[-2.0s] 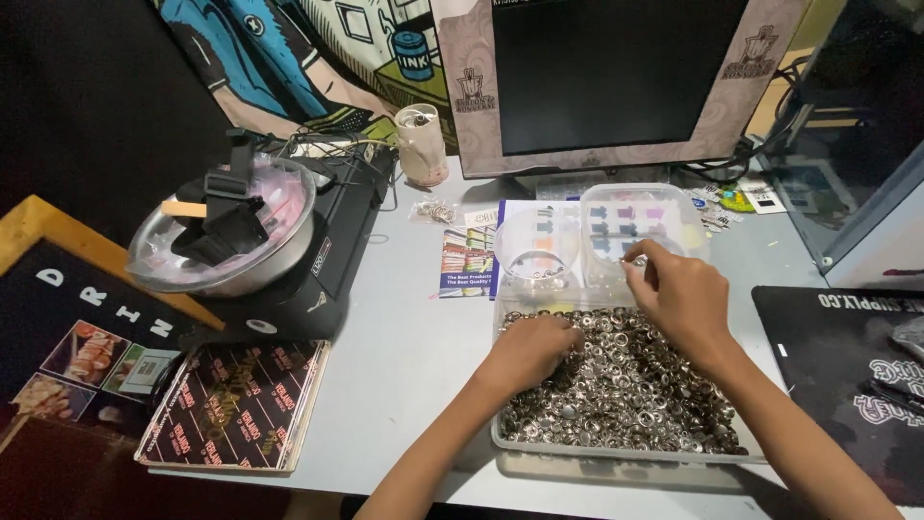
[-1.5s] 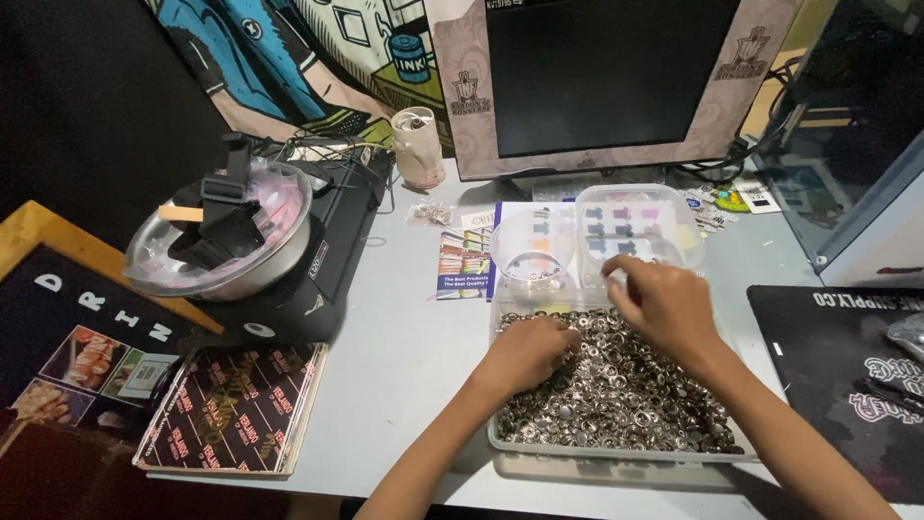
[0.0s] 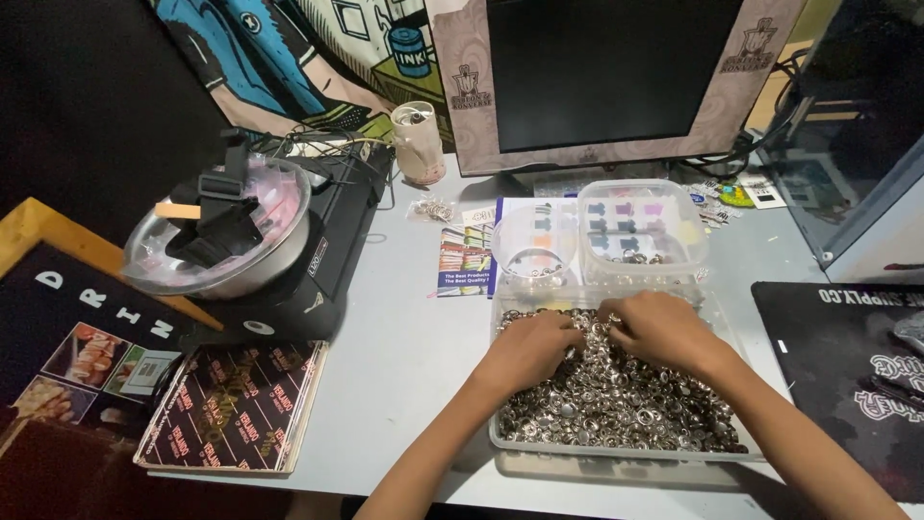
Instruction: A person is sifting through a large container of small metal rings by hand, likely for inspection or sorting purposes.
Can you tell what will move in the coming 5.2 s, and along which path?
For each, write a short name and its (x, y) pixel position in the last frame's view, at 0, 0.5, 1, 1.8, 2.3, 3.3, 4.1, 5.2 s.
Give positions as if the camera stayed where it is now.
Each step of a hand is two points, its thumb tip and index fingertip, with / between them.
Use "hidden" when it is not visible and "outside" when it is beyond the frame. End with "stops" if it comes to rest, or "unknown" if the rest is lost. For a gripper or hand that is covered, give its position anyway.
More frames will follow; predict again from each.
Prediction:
small silver metal ring: hidden hidden hidden (600, 333) (613, 267) hidden hidden hidden
left hand: (556, 350)/(571, 348) (556, 344)/(561, 356) (557, 349)/(563, 354) (555, 349)/(566, 349) (551, 349)/(574, 331) (565, 342)/(583, 327) (582, 405)/(597, 361) (566, 343)/(570, 332)
right hand: (612, 332)/(601, 315) (607, 335)/(606, 329) (622, 357)/(631, 354) (602, 337)/(599, 332) (618, 281)/(617, 272) (595, 343)/(594, 347) (604, 315)/(610, 331) (614, 337)/(599, 327)

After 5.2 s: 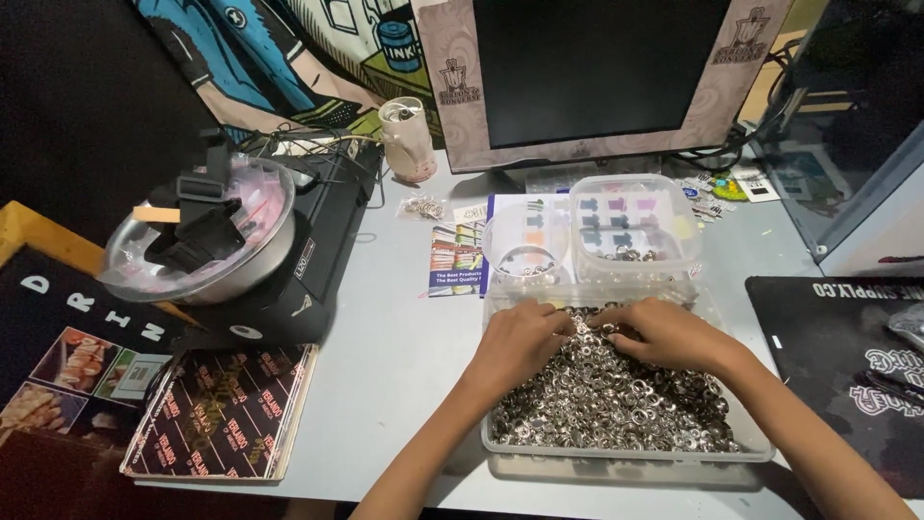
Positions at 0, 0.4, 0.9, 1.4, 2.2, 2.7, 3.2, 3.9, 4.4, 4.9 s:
small silver metal ring: hidden hidden hidden hidden hidden (582, 338) (570, 307) (518, 258) hidden hidden
left hand: (559, 343)/(563, 332) (564, 349)/(564, 337) (564, 350)/(565, 338) (580, 348)/(575, 339) (580, 347)/(584, 336) (578, 346)/(582, 329) (570, 310)/(569, 306) (516, 265)/(516, 259) (570, 329)/(573, 326) (566, 345)/(574, 331)
right hand: (607, 337)/(592, 326) (610, 339)/(601, 321) (606, 344)/(599, 328) (594, 338)/(584, 335) (594, 353)/(584, 340) (590, 348)/(580, 324) (592, 337)/(583, 321) (594, 352)/(587, 338) (606, 354)/(599, 336) (592, 343)/(583, 334)

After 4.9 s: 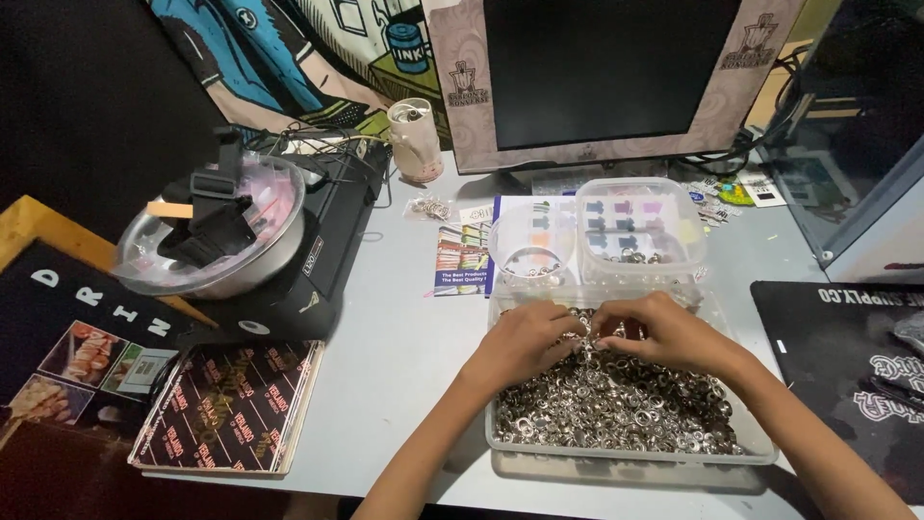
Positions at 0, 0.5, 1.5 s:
small silver metal ring: (596, 341) (625, 277) (629, 266)
right hand: (597, 344)/(588, 335) (633, 287)/(619, 271) (636, 274)/(627, 264)

